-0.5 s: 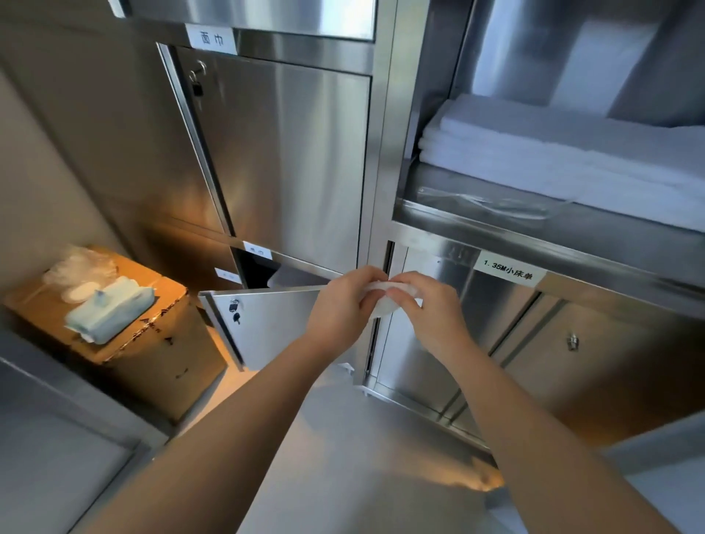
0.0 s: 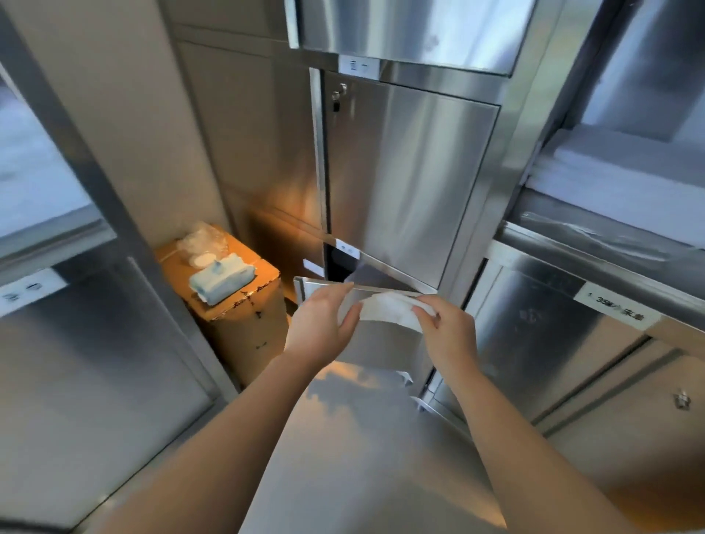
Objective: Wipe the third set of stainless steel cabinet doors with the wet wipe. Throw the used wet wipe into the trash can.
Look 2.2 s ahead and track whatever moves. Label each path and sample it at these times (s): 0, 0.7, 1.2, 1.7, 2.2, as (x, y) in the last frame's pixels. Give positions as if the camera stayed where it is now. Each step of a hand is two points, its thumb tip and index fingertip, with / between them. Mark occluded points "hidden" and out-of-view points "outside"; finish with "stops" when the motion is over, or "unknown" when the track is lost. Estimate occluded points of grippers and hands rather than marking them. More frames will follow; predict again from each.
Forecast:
white wet wipe: (392, 308) (189, 460) outside hidden hidden
left hand: (360, 302)/(353, 281) outside outside unknown
right hand: (417, 307)/(414, 301) (217, 432)/(210, 439) outside unknown

